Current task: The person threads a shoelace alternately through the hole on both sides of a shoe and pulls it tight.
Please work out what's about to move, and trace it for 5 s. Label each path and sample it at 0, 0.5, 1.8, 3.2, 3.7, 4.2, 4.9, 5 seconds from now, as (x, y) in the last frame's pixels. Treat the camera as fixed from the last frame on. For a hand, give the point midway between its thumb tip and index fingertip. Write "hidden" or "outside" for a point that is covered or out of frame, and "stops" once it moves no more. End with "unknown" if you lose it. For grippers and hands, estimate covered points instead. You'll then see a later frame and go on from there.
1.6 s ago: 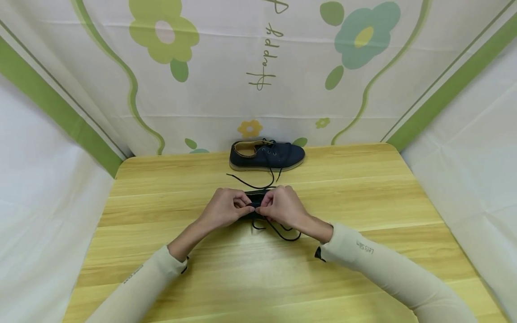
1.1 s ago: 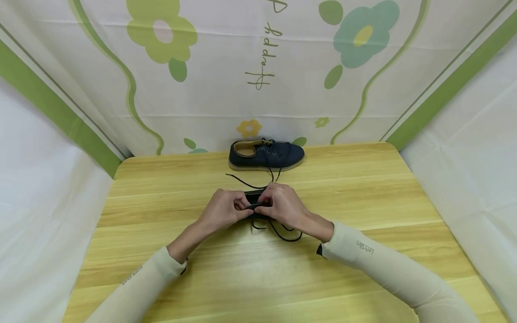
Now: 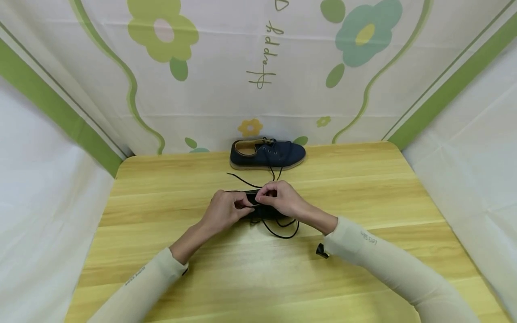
black shoelace: (273, 231) (271, 225) (281, 191) (287, 190) (288, 190) (286, 189) (286, 189) (277, 189)
right hand: (256, 202) (264, 185) (316, 160) (365, 149) (369, 151) (355, 142) (292, 157) (280, 164)

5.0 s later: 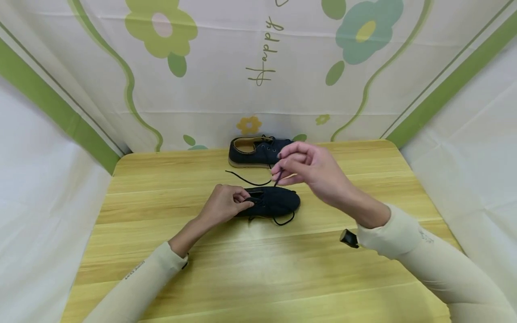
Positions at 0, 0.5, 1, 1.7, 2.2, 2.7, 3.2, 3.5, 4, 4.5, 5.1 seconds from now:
dark navy shoe: (260, 203) (279, 194) (260, 202) stops
black shoelace: (277, 187) (257, 231) (273, 224) (268, 224) (265, 223) (271, 224) (267, 248) (267, 248) (270, 217) stops
left hand: (252, 204) (247, 206) (252, 205) (251, 206) (251, 206) (251, 206) (251, 206) (253, 205) (247, 189) (249, 193) (252, 192)
right hand: (279, 162) (235, 215) (221, 268) (213, 293) (209, 295) (217, 260) (251, 226) (277, 204) (270, 211) (269, 212) (277, 209)

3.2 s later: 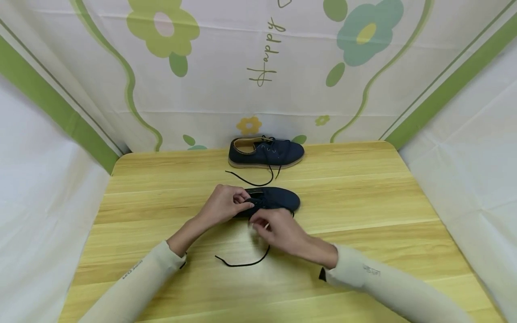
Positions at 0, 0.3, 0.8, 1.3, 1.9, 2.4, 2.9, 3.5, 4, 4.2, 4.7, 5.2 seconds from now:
black shoelace: (267, 249) (267, 249) (270, 217) (269, 217) stops
left hand: (252, 206) (253, 206) (247, 190) stops
right hand: (252, 226) (278, 205) (270, 212) (270, 212) (278, 209) (299, 200) (285, 193) (275, 200) (276, 185) (269, 183) (261, 184) (257, 188)

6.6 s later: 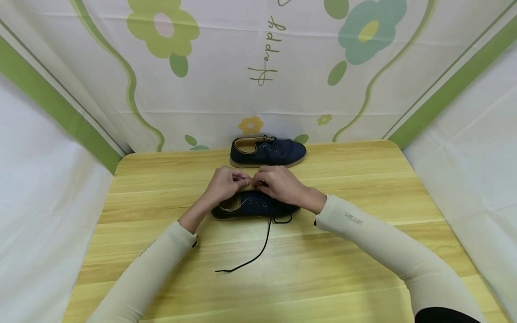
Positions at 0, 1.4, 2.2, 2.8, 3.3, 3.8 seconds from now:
black shoelace: (270, 215) (270, 205) stops
right hand: (253, 188) (288, 165) (324, 151) (344, 132) (357, 123) (366, 119)

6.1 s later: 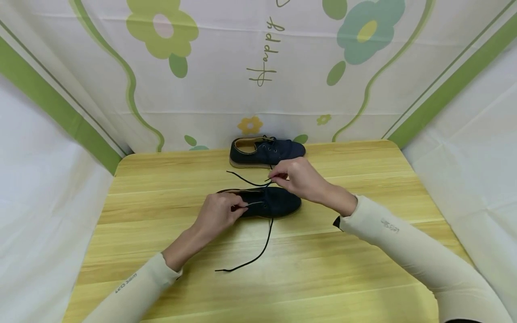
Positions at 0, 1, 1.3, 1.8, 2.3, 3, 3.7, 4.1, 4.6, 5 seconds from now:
dark navy shoe: (258, 203) (256, 206) (255, 207) (255, 208) (254, 207) (249, 207) (248, 208) (251, 206) (258, 203) (259, 202)
black shoelace: (271, 206) (272, 221) (272, 221) (272, 220) (272, 221) (271, 226) (271, 228) (271, 225) (271, 215) (270, 207)
right hand: (270, 181) (255, 200) (254, 203) (252, 203) (252, 202) (251, 207) (247, 209) (253, 206) (272, 199) (298, 191)

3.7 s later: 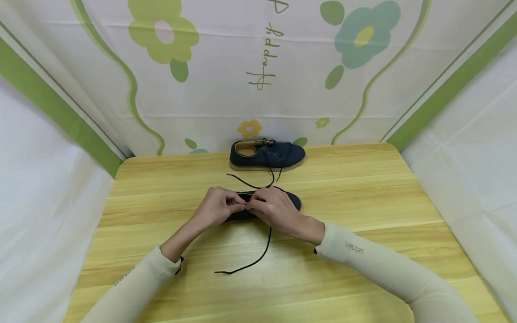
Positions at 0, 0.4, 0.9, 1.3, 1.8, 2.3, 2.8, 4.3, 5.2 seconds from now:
dark navy shoe: (248, 210) (251, 208) (257, 205) (259, 205) (259, 205) (258, 205) (259, 205) (259, 205) (261, 197)
black shoelace: (271, 230) (271, 227) (270, 217) (270, 209) (270, 208) (270, 208) (270, 208) (270, 208) (259, 240)
left hand: (244, 209) (246, 209) (246, 209) (246, 209) (246, 210) (246, 210) (246, 210) (246, 207) (241, 193)
right hand: (246, 211) (253, 208) (272, 202) (298, 193) (320, 183) (341, 177) (353, 172) (292, 181) (234, 220)

